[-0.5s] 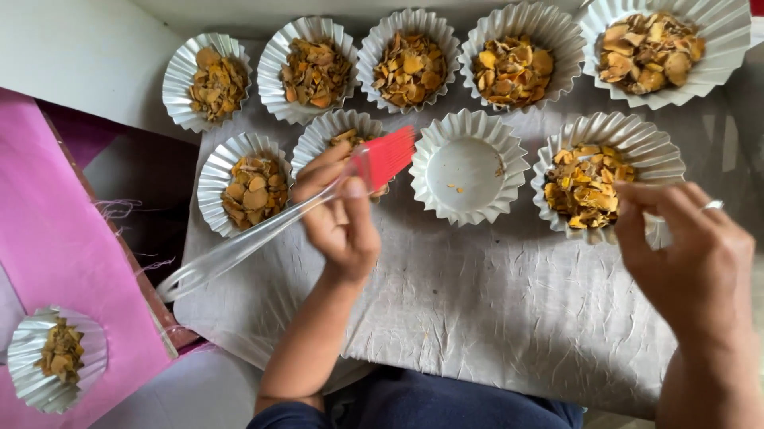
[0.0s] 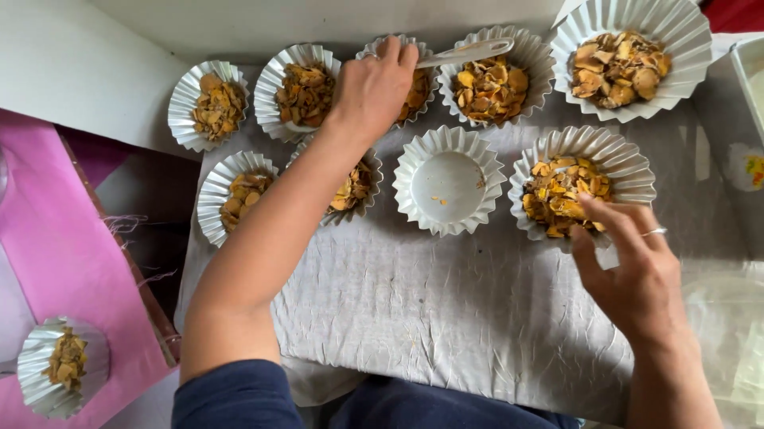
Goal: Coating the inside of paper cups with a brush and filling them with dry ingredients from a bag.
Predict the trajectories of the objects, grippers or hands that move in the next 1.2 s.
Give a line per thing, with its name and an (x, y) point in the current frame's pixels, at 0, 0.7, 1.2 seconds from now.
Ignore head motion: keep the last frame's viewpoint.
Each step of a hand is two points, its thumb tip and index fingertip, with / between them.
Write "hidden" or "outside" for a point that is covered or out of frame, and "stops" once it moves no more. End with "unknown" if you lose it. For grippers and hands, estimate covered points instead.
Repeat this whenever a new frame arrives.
empty fluted silver cup: (448, 181) (448, 181) (521, 314)
left hand: (398, 73)/(402, 54) (434, 228)/(431, 216) (491, 347)/(482, 348)
right hand: (579, 231)/(584, 198) (594, 231)/(598, 218) (630, 321)/(658, 279)

